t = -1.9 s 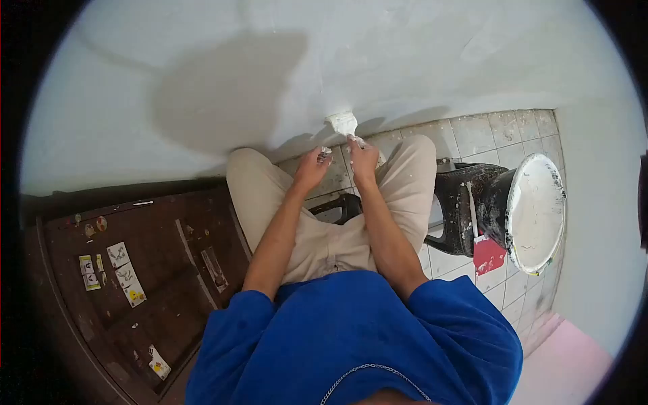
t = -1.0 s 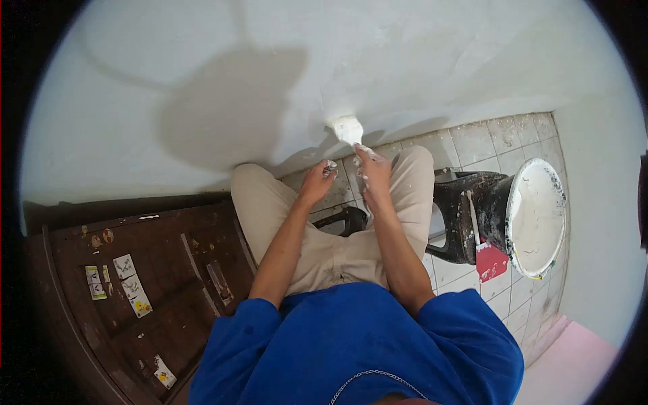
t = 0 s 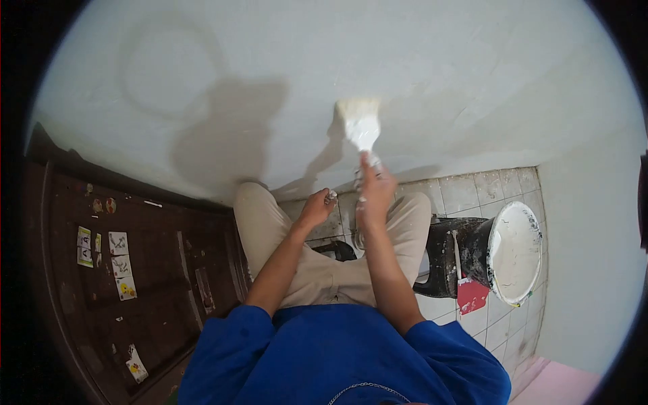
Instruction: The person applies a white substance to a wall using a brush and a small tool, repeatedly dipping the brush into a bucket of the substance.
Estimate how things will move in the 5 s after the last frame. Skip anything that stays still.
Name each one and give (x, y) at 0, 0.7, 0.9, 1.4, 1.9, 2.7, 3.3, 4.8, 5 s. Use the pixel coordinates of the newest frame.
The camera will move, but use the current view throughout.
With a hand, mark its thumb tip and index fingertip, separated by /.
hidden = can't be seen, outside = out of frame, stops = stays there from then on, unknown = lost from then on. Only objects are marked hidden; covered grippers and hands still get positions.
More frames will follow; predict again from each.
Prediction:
white paintbrush: (363, 136) (355, 147) (342, 184) (336, 192) (351, 149) (342, 186) (344, 178) (437, 170) (533, 219)
left hand: (335, 200)/(329, 199) (337, 202)/(332, 198) (335, 200)/(331, 194) (335, 203)/(329, 199) (339, 210)/(333, 206) (328, 205)/(322, 202) (323, 185)/(327, 184) (328, 195)/(328, 194) (359, 189)/(359, 185)
right hand: (366, 158)/(358, 163) (355, 165)/(349, 172) (343, 194)/(339, 203) (340, 195)/(338, 203) (353, 169)/(351, 172) (344, 194)/(340, 201) (348, 189)/(344, 194) (438, 192)/(436, 191) (526, 238)/(523, 237)

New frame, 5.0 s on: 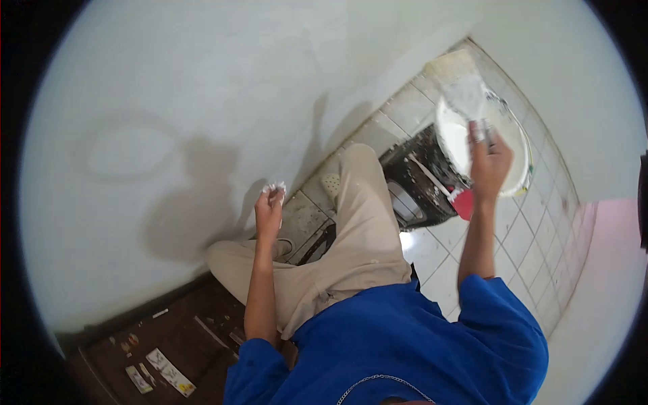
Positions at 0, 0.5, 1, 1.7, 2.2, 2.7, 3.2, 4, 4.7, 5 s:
white paintbrush: (467, 98) (483, 158) (466, 159) (494, 138) (469, 158) (475, 163) (504, 180) (497, 137) (318, 149) (314, 154)
left hand: (281, 191)/(282, 186) (453, 183)/(457, 157) (450, 186)/(453, 161) (379, 189)/(378, 177) (425, 193)/(427, 173) (460, 193)/(464, 158) (458, 193)/(461, 160) (377, 164)/(372, 147) (299, 189)/(299, 184) (296, 186)/(296, 183)
right hand: (471, 126)/(471, 124) (493, 160)/(497, 156) (472, 161)/(478, 158) (504, 153)/(502, 161) (476, 162)/(482, 159) (485, 166)/(484, 163) (512, 203)/(517, 196) (504, 161)/(495, 158) (325, 156)/(327, 165) (320, 160)/(324, 168)

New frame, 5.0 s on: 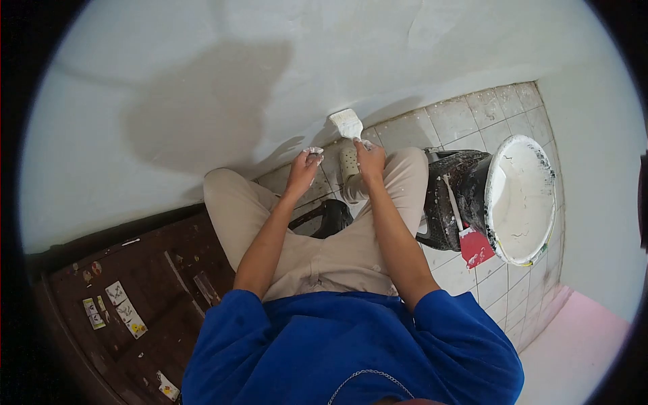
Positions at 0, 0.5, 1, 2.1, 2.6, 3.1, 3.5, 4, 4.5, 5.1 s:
white paintbrush: (351, 130) (348, 131) (352, 121) (363, 129) (374, 112) (377, 112) (380, 116) (406, 113) (405, 110) (416, 101)
left hand: (319, 157)/(321, 153) (320, 158)/(320, 155) (315, 160)/(317, 156) (319, 164)/(320, 161) (317, 163)/(318, 159) (328, 162)/(329, 159) (325, 169)/(326, 165) (335, 163)/(336, 160) (339, 161)/(340, 159) (350, 144)/(352, 140)
right hand: (356, 139)/(356, 148) (353, 142)/(353, 152) (357, 137)/(356, 143) (369, 138)/(369, 151) (381, 128)/(377, 137) (382, 121)/(385, 132) (384, 125)/(386, 134) (411, 121)/(413, 130) (410, 118)/(413, 127) (420, 106)/(421, 116)

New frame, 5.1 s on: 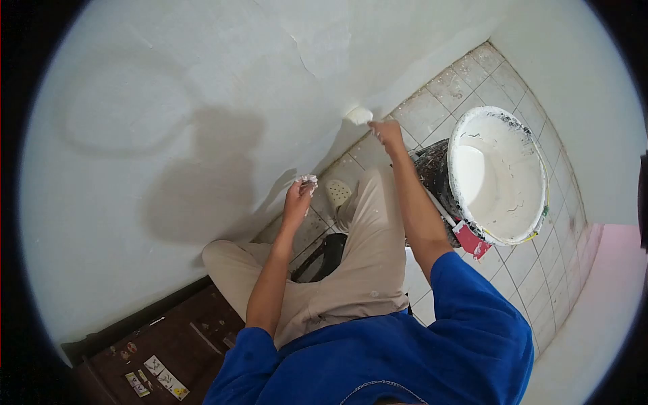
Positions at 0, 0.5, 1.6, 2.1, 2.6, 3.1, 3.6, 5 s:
white paintbrush: (363, 118) (361, 121) (305, 143) (305, 180) (292, 154) (280, 131) (296, 154) (490, 197)
left hand: (313, 186)/(314, 180) (324, 187)/(326, 181) (292, 205)/(294, 200) (284, 205)/(286, 198) (282, 209)/(284, 204) (282, 206)/(285, 201) (282, 205)/(284, 201) (460, 241)/(469, 214)
right hand: (369, 122)/(374, 131) (368, 124)/(375, 131) (320, 155)/(318, 162) (313, 187)/(318, 198) (305, 170)/(304, 175) (297, 148)/(296, 151) (307, 165)/(307, 172) (496, 202)/(504, 195)

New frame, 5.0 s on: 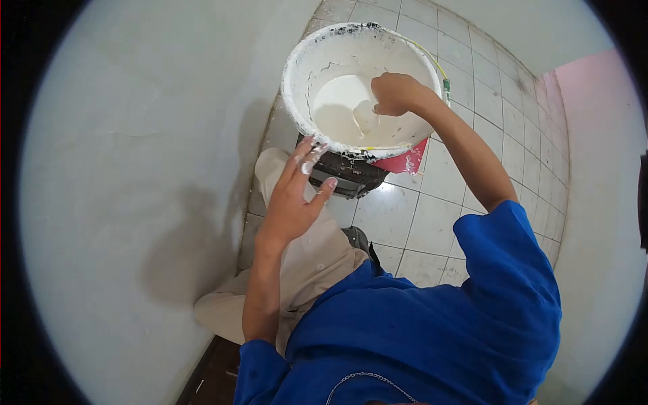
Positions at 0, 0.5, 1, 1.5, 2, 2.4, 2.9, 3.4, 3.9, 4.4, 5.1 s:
white paintbrush: (371, 112) (384, 99) (410, 121) (406, 118) (137, 275) (132, 279) (151, 274) (146, 272) (157, 270) (171, 267) (156, 279)
left hand: (330, 181)/(323, 149) (340, 178)/(330, 148) (307, 225)/(299, 197) (211, 274)/(205, 263) (181, 288)/(178, 282) (186, 273)/(180, 268) (184, 282)/(181, 278) (183, 273)/(180, 269) (182, 276)/(179, 272) (174, 284)/(172, 280) (179, 285)/(176, 281)
right hand: (379, 112)/(386, 100) (394, 104)/(403, 94) (434, 147)/(441, 136) (417, 145)/(407, 154) (155, 286)/(158, 281) (148, 290)/(151, 288) (166, 281)/(173, 285) (161, 279)/(169, 284) (170, 277)/(178, 279) (183, 274)/(189, 270) (175, 292)/(174, 282)

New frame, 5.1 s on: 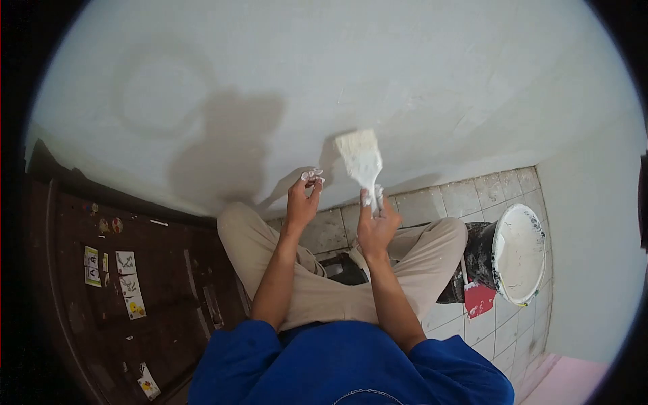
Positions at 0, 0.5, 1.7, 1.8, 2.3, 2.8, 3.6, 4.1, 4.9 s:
white paintbrush: (364, 167) (363, 169) (345, 180) (349, 173) (344, 183) (344, 202) (361, 174) (341, 188) (376, 172)
right hand: (365, 194)/(368, 189) (360, 197)/(366, 191) (349, 215)/(357, 204) (349, 205)/(358, 194) (347, 206)/(357, 197) (348, 214)/(353, 214) (365, 192)/(361, 204) (345, 199)/(343, 209) (381, 190)/(376, 202)

